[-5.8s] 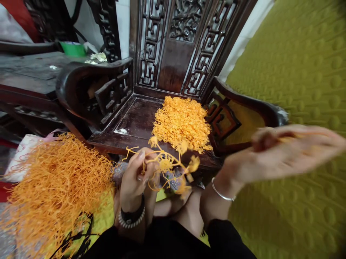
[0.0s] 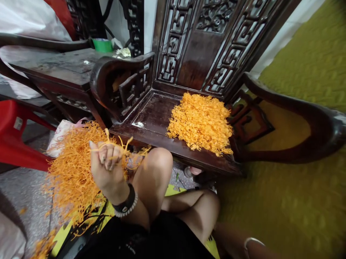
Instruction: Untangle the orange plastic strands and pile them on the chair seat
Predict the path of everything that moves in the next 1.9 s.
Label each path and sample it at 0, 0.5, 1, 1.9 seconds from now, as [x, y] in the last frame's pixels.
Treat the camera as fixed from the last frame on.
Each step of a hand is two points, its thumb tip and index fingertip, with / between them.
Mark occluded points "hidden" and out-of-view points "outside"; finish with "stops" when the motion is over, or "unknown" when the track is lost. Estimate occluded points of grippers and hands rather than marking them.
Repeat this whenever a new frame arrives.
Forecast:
orange plastic branching stem: [120, 149] [124, 152] [57, 163] hidden
left hand: [100, 140]/[108, 161] [101, 134]/[109, 141] [74, 158]/[73, 163] [79, 173]/[83, 174]

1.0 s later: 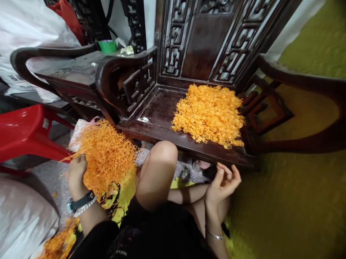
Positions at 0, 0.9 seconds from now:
left hand: [88, 152]/[88, 156] [93, 165]/[96, 166]
right hand: [221, 169]/[231, 164] [205, 177]/[206, 176]

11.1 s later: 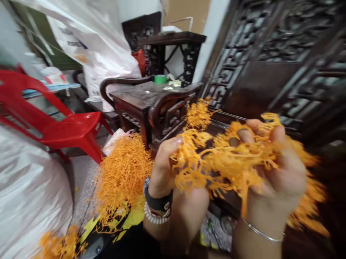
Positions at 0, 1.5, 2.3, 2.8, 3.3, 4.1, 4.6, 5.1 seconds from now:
long orange plastic strand with florets: [227, 158] outside outside outside outside outside [236, 255] outside
left hand: [176, 137]/[189, 147] [292, 220]/[286, 223] unknown

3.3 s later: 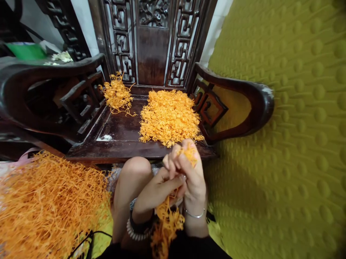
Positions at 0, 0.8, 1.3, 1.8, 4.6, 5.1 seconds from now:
long orange plastic strand with florets: [169, 212] [181, 229] [159, 193] [163, 195] [128, 198] [146, 182]
small bunch of orange plastic florets: hidden hidden hidden hidden [216, 155] [184, 131]
left hand: [189, 174]/[176, 192] [173, 151]/[161, 182] [163, 152]/[166, 151] [177, 167]/[170, 178] [118, 153]/[122, 162] unknown
right hand: [182, 153]/[188, 153] [204, 38]/[204, 68] [165, 105]/[172, 107] [179, 162]/[164, 170] [209, 154]/[206, 150] [179, 127]/[179, 123]

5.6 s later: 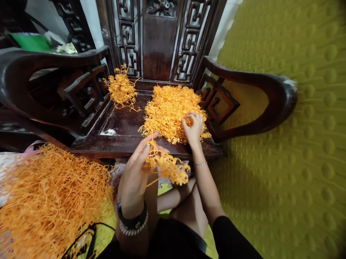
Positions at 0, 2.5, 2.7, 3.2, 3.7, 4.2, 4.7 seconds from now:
long orange plastic strand with florets: [167, 165] [159, 201] [155, 204] [192, 171] [189, 188] [210, 174] [195, 176]
tiny orange plastic floret: hidden hidden hidden hidden hidden [141, 147] [147, 152]
left hand: [147, 144]/[155, 135] [122, 145]/[137, 154] [117, 143]/[133, 153] [136, 140]/[147, 136] [124, 142]/[136, 142] [140, 148]/[135, 139] [186, 185]/[190, 163]
right hand: [185, 118]/[184, 119] [173, 217]/[177, 231] [176, 220]/[176, 233] [235, 184]/[222, 181] [248, 184]/[229, 187] [244, 178]/[236, 167] [194, 182]/[197, 173]

